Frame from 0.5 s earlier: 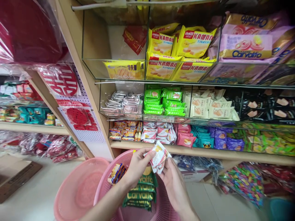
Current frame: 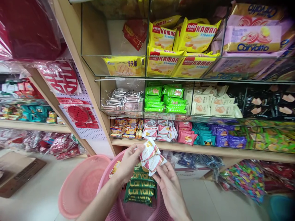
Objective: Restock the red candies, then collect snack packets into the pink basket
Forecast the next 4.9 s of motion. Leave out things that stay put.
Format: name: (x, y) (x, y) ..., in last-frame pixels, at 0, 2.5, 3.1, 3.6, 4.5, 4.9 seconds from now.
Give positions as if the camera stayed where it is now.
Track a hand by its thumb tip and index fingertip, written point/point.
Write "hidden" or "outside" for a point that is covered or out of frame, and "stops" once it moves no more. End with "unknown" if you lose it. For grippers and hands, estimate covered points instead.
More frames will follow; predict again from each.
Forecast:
bunch of white and red snack packets: (152, 157) outside (134, 219) (135, 216) stops
left hand: (146, 146)/(147, 149) (138, 220)/(139, 214) (139, 220)/(140, 214) outside (133, 186)/(133, 198) (126, 185)/(128, 199)
right hand: (159, 166)/(160, 157) outside/(137, 212) outside/(135, 213) outside/(144, 214) (153, 133)/(150, 124) (151, 134)/(146, 126)

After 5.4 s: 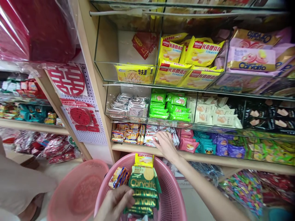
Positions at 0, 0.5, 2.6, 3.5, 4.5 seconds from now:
white and red snack packet: hidden (157, 169) outside stops
left hand: (135, 191)/(135, 205) (146, 175)/(144, 165) (139, 163)/(138, 165) (107, 195)/(107, 187) (108, 197)/(107, 188)
right hand: (154, 141)/(153, 139) (162, 171)/(161, 165) unknown

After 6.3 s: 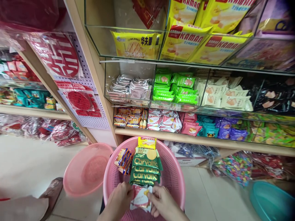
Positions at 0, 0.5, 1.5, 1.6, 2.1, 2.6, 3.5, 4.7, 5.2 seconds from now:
white and red snack packet: hidden hidden hidden hidden hidden (165, 128) (140, 196) stops
left hand: (129, 190)/(130, 201) (127, 178)/(124, 192) (122, 175)/(122, 182) (122, 175)/(122, 182) (122, 175)/(121, 182) (123, 176)/(122, 183) (139, 191)/(138, 193) (131, 178)/(128, 188) (135, 179)/(142, 179)
right hand: (144, 191)/(150, 199) (158, 181)/(165, 192) (168, 122)/(166, 114) (169, 122)/(166, 114) (171, 123)/(169, 119) (168, 132)/(167, 128) (143, 197)/(144, 192) (153, 205)/(154, 199) (143, 200)/(144, 199)

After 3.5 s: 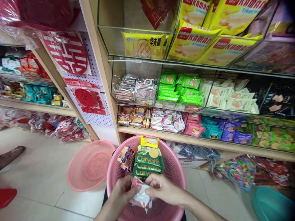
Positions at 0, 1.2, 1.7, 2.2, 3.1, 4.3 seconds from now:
left hand: (142, 186)/(141, 189) (134, 175)/(131, 184) (138, 175)/(144, 176) (139, 169)/(145, 172) (127, 168)/(133, 163) (114, 167)/(115, 161)
right hand: (145, 193)/(146, 188) (154, 201)/(155, 196) (145, 196)/(145, 196) (143, 196)/(142, 194) (137, 194)/(136, 191) (167, 124)/(163, 122)

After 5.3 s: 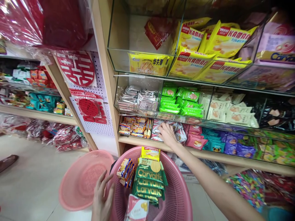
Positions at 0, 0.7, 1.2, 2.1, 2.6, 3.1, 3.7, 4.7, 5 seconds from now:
white and red snack packet: hidden (152, 178) (143, 190) (140, 209) stops
left hand: (114, 185)/(113, 176) (144, 190)/(142, 173) (138, 190)/(135, 180) (134, 202)/(135, 190) (132, 197)/(131, 187) (126, 187)/(125, 178) (124, 188)/(124, 181) stops
right hand: (160, 132)/(158, 131) (155, 178)/(153, 171) (147, 196)/(147, 193) (143, 217)/outside (147, 214)/outside (177, 145)/(176, 146) (173, 132)/(168, 128) stops

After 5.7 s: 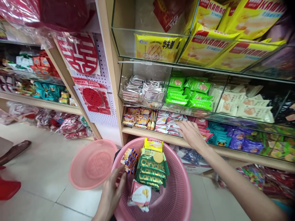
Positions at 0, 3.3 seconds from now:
white and red snack packet: (175, 126) (139, 200)
left hand: (126, 174)/(126, 167) (133, 204)/(131, 174)
right hand: (179, 129)/(175, 123) (147, 218)/(150, 190)

